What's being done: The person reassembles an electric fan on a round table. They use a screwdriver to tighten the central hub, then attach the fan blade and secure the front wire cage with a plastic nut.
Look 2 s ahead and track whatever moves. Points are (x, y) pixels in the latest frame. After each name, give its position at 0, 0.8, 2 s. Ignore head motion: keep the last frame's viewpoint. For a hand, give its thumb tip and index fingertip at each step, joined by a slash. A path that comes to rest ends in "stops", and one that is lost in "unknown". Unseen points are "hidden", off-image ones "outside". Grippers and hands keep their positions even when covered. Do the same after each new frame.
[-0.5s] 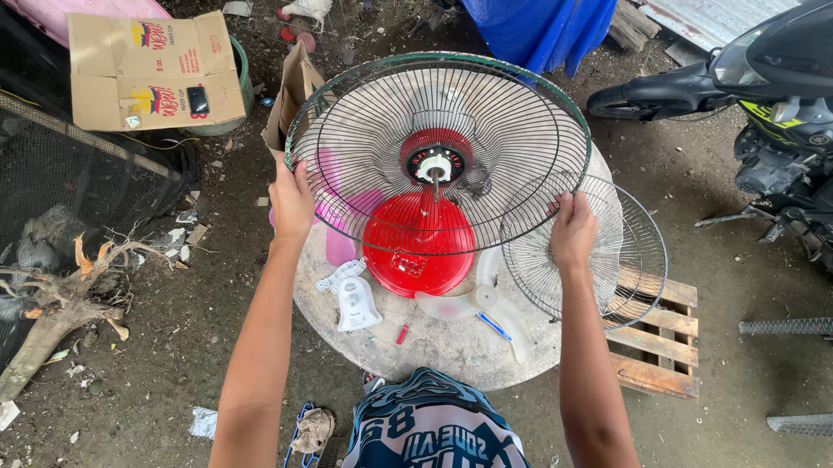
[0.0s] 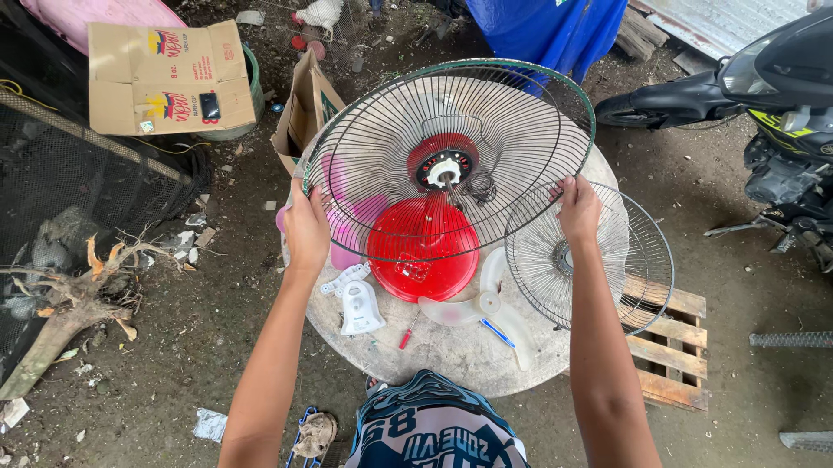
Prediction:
green-rimmed wire fan guard: (445, 159) (430, 165) (426, 163)
left hand: (317, 189)/(308, 180) (303, 224)/(276, 215) (385, 265)/(391, 270)
right hand: (569, 176)/(561, 186) (466, 340)/(472, 340) (511, 336)/(500, 339)

